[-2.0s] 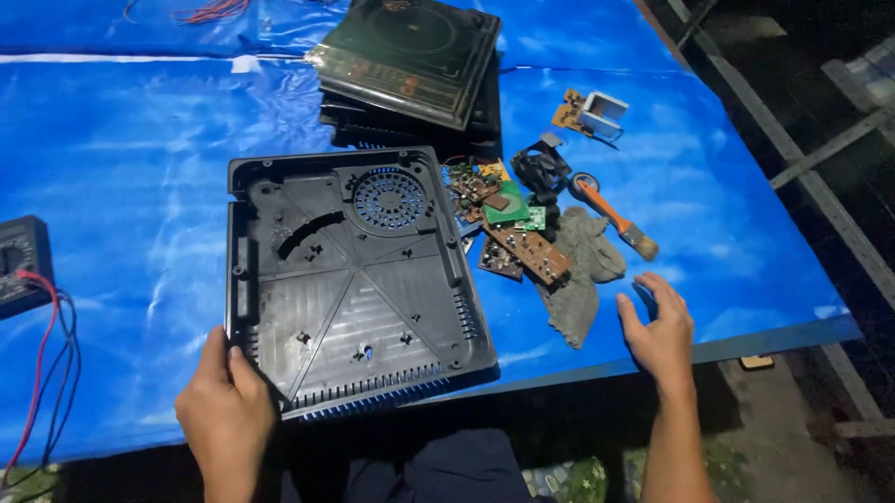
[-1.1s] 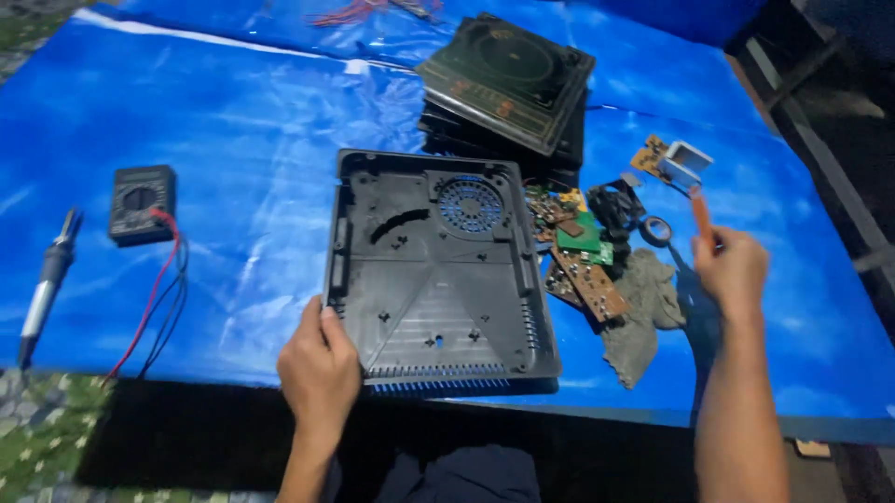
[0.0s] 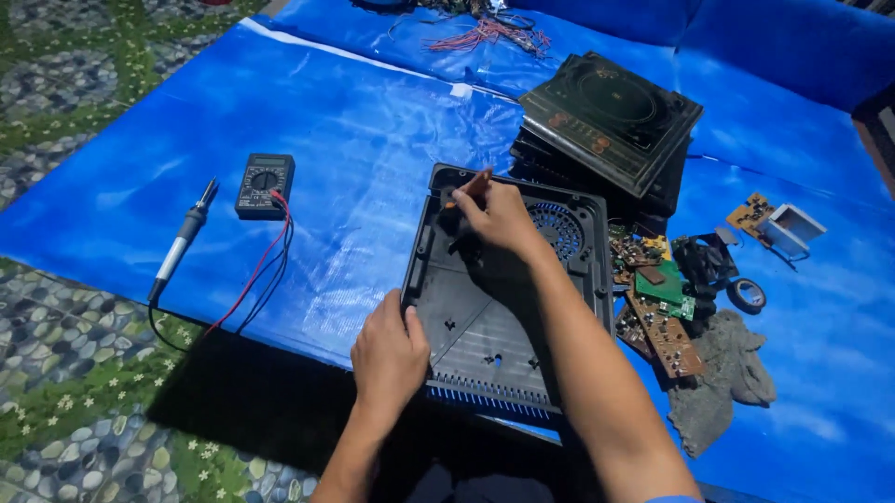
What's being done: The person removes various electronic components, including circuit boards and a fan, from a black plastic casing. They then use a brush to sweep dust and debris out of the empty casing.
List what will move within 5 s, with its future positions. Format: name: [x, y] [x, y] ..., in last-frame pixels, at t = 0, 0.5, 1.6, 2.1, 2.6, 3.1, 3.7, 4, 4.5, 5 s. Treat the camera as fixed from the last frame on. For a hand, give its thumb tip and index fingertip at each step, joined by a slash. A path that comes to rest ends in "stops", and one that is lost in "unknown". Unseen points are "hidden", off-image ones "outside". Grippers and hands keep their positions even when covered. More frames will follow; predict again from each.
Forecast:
orange-handled brush: [466, 194] [492, 187] [504, 192] [500, 179] [464, 200] [453, 198] [446, 239] [487, 236] [478, 243] [479, 246]
left hand: [411, 310]/[400, 296] [413, 292]/[406, 304] stops
right hand: [459, 198]/[461, 204] [476, 181]/[478, 184] [489, 186]/[491, 181] [488, 176]/[485, 176] [453, 202]/[450, 205] [439, 207]/[432, 208] [432, 250]/[439, 263] [475, 240]/[484, 250] [471, 244]/[489, 265] [472, 248]/[481, 263]

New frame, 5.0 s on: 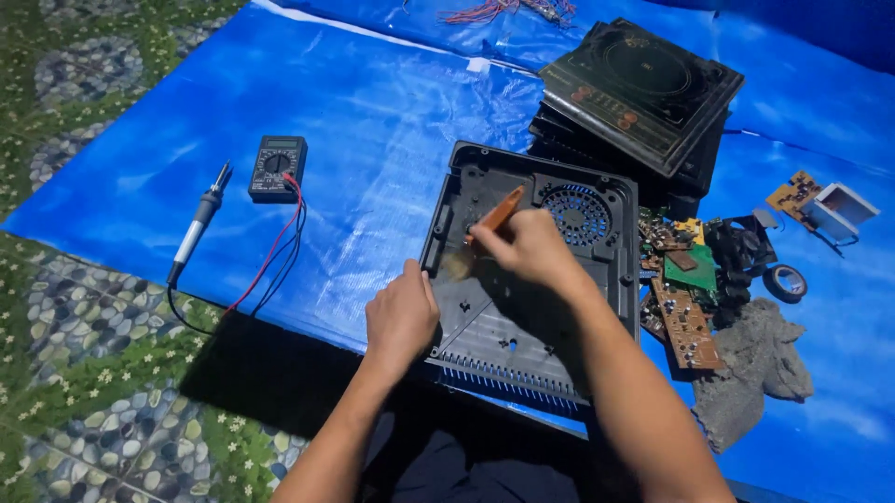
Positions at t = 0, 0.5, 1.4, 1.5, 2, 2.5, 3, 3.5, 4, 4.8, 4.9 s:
orange-handled brush: [488, 228] [533, 190] [541, 209] [571, 187] [542, 187] [545, 185] [554, 187] [554, 189] [560, 175] [551, 178] [547, 181]
right hand: [481, 230]/[491, 246] [522, 183]/[533, 210] [532, 209]/[548, 221] [555, 177]/[572, 195] [531, 189]/[527, 180] [540, 182]/[538, 177] [558, 172]/[558, 189] [555, 171]/[555, 193] [557, 158]/[554, 169] [543, 162]/[545, 178] [542, 161]/[544, 185]

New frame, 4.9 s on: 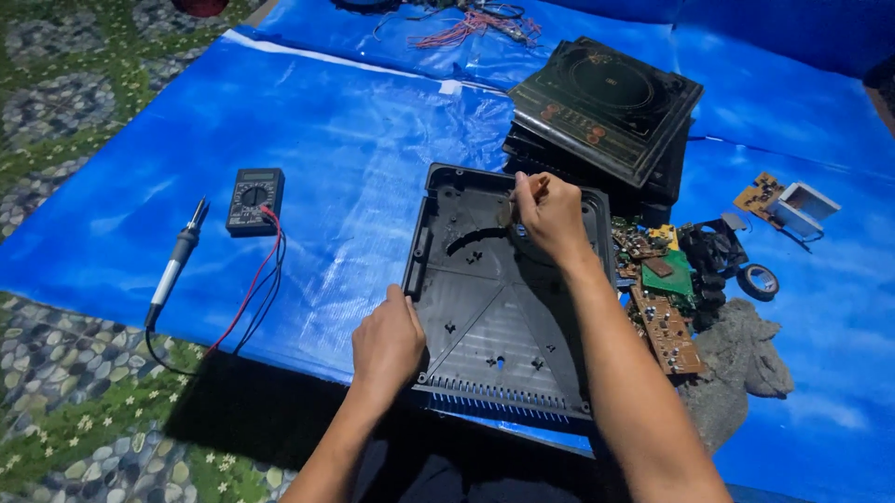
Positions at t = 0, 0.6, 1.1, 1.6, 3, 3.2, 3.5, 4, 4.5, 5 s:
orange-handled brush: [523, 197] [536, 203] [541, 202] [543, 206] [561, 206] [552, 206] [546, 210] [515, 246] [524, 226] [534, 214]
right hand: [517, 178]/[521, 200] [530, 177]/[534, 206] [536, 178]/[532, 210] [537, 183]/[541, 214] [558, 179]/[550, 212] [539, 191]/[540, 215] [537, 197]/[544, 217] [508, 228]/[515, 251] [521, 200]/[517, 229] [528, 190]/[535, 207]

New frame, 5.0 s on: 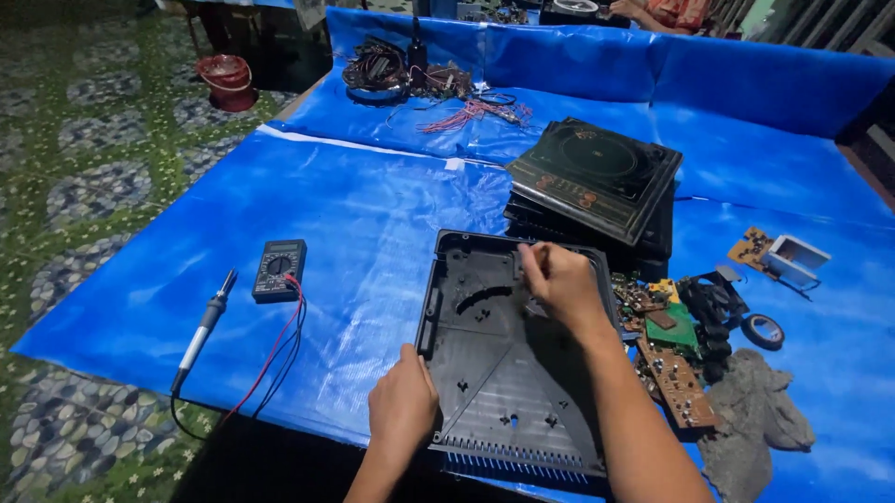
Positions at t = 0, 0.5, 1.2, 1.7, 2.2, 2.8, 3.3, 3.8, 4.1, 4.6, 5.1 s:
orange-handled brush: [531, 274] [480, 272] [482, 265] [485, 261] [494, 262] [505, 263] [519, 258] [536, 256] [537, 261] [545, 260] [566, 259]
left hand: [420, 362]/[415, 372] [421, 362]/[416, 374] [419, 363]/[413, 376] [418, 362]/[413, 374] [419, 364]/[412, 376] [420, 367]/[413, 382] [464, 280]/[436, 267] [434, 271]/[426, 285] [434, 271]/[428, 292] stops
right hand: [524, 252]/[532, 267] [470, 272]/[470, 264] [482, 247]/[474, 270] [486, 246]/[482, 261] [486, 251]/[491, 265] [504, 239]/[509, 266] [512, 240]/[518, 259] [533, 232]/[535, 259] [533, 235]/[534, 266] [548, 234]/[547, 263] [570, 234]/[566, 268]

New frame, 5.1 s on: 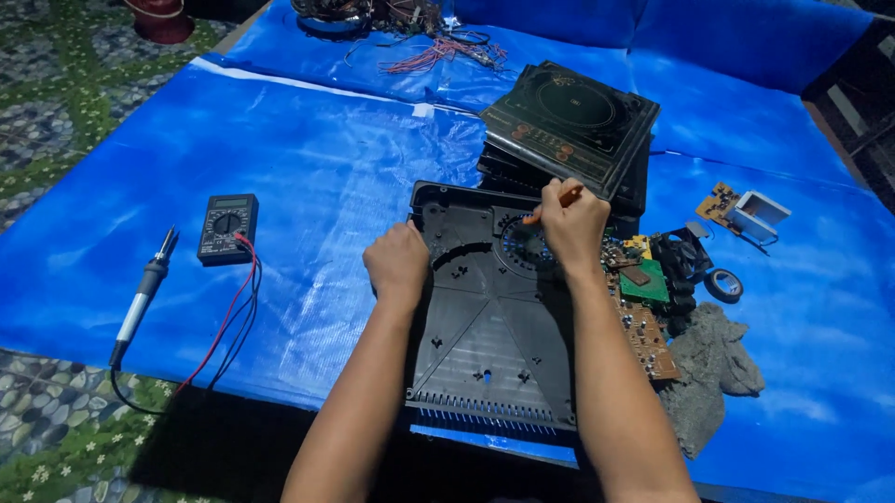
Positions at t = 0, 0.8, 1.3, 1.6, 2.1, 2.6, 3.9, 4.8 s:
orange-handled brush: [545, 210] [555, 220] [570, 219] [577, 217] [574, 220] [578, 215] [464, 265] [453, 267]
right hand: [550, 182]/[544, 219] [558, 189]/[556, 224] [576, 196]/[567, 226] [584, 193]/[577, 221] [588, 193]/[585, 227] [587, 184]/[584, 219] [446, 236]/[464, 274] [435, 248]/[454, 275]

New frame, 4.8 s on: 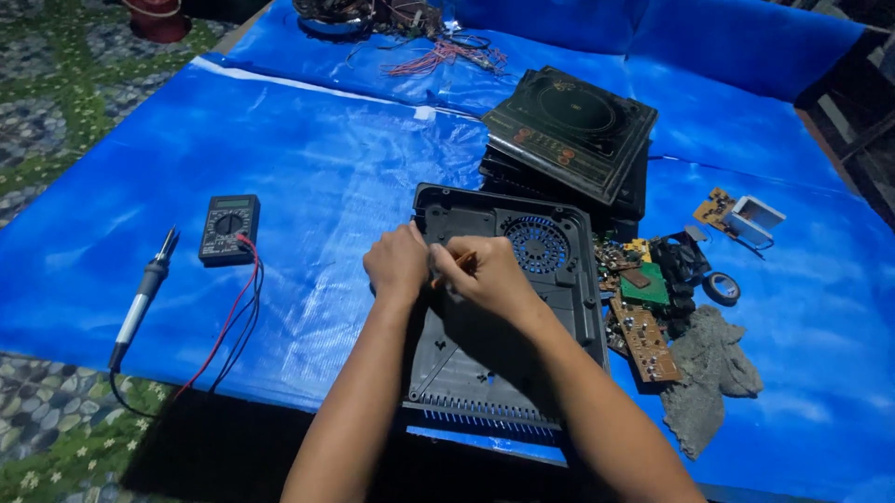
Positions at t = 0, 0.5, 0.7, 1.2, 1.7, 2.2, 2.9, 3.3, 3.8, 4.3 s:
orange-handled brush: [450, 271] [457, 298] [468, 262] [471, 275] [471, 302] [477, 279] [486, 280] [492, 272] [493, 279] [493, 285]
right hand: [432, 252]/[451, 280] [435, 265]/[461, 308] [448, 236]/[468, 274] [448, 261]/[470, 289] [446, 277]/[470, 310] [451, 265]/[466, 298] [466, 267]/[483, 291] [473, 253]/[488, 278] [473, 261]/[492, 285] [470, 273]/[489, 297]

